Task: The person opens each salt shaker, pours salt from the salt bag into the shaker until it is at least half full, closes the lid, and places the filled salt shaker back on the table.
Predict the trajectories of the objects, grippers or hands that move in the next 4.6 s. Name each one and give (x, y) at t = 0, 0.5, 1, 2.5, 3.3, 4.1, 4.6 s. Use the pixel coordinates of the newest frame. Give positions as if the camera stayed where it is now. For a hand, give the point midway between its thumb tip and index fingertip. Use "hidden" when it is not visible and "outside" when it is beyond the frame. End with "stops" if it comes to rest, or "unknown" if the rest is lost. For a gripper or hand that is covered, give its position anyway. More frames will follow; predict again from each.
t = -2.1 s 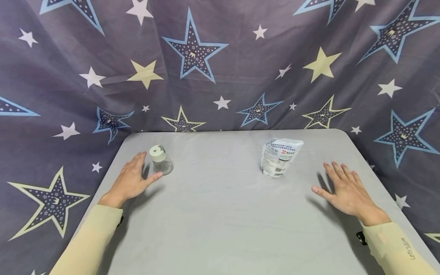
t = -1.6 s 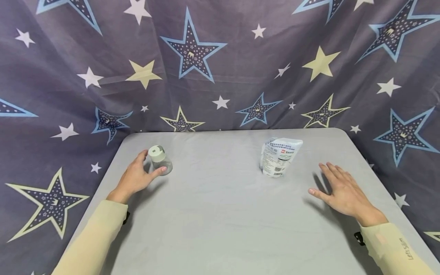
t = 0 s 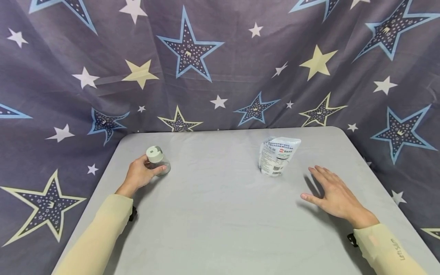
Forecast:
glass salt shaker with pale green lid: (158, 160) (161, 162) (167, 165) (181, 172) (189, 174) (196, 178) (201, 181)
left hand: (156, 161) (160, 164) (165, 167) (180, 174) (187, 178) (195, 182) (199, 184)
right hand: (299, 180) (298, 181) (296, 182) (292, 185) (288, 187) (281, 190) (278, 191)

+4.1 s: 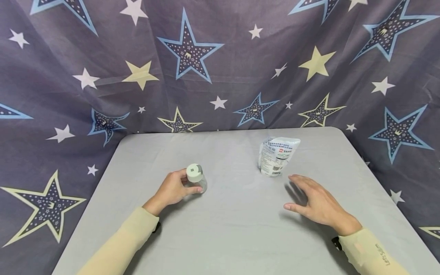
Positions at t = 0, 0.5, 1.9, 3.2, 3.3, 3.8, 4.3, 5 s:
glass salt shaker with pale green lid: (197, 178) (201, 181) (211, 186) (221, 189) (221, 189) (224, 191) stops
left hand: (195, 182) (199, 184) (209, 189) (218, 192) (219, 192) (221, 194) stops
right hand: (281, 190) (278, 190) (264, 192) (253, 195) (252, 194) (248, 193) stops

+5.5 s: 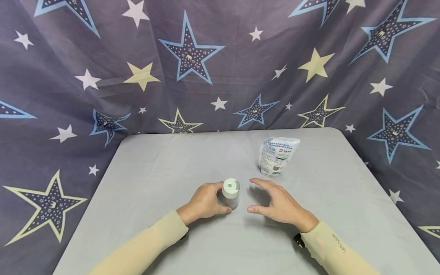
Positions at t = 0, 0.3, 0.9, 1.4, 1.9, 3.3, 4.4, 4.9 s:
right hand: (243, 193) (242, 193) (239, 192) (237, 192) (235, 191) (229, 189) stops

